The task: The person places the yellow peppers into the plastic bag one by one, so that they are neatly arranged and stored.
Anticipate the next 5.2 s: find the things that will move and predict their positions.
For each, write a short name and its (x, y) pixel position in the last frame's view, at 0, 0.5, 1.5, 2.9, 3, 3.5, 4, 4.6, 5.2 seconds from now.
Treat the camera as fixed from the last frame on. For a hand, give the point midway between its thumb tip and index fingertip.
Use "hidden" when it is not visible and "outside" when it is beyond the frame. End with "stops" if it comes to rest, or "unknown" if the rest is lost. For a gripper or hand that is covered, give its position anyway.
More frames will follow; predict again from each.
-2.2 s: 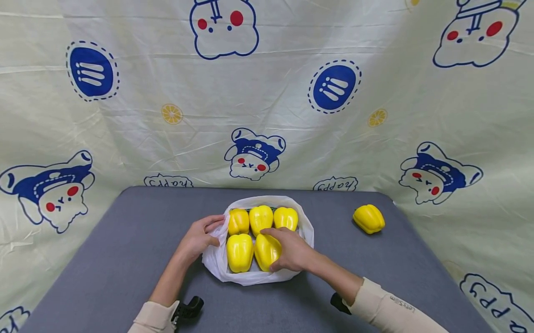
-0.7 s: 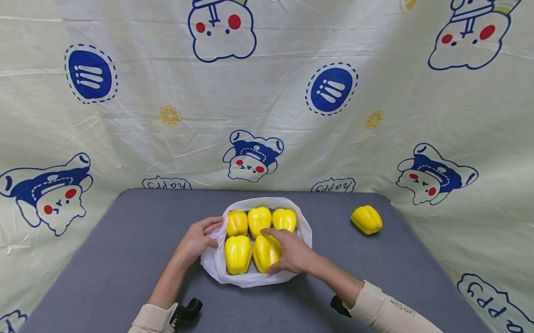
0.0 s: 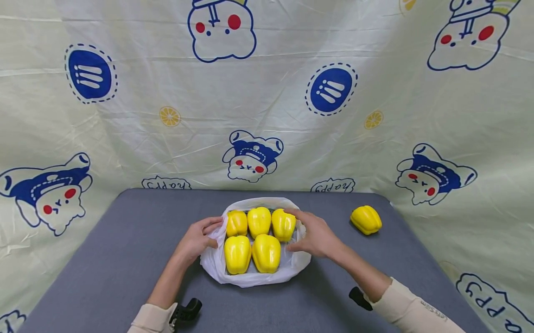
right hand: (295, 227) (323, 215) (367, 211) (370, 217) (371, 218) (373, 219) (372, 218) (369, 217) (364, 215)

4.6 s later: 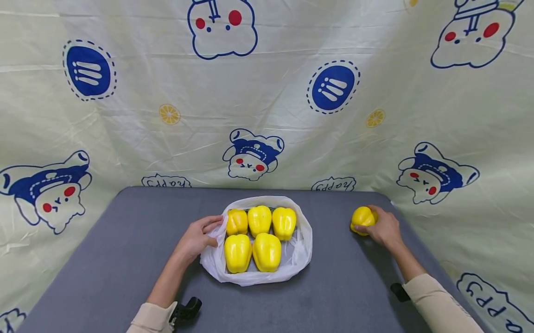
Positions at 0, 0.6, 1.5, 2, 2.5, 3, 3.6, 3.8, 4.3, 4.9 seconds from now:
yellow bell pepper: (364, 220) (359, 219) (334, 210) (319, 210) (302, 219) (295, 234) (294, 245) (294, 247) (294, 251) (292, 251)
right hand: (370, 216) (365, 214) (339, 206) (324, 208) (308, 218) (302, 232) (300, 243) (300, 246) (299, 249) (298, 250)

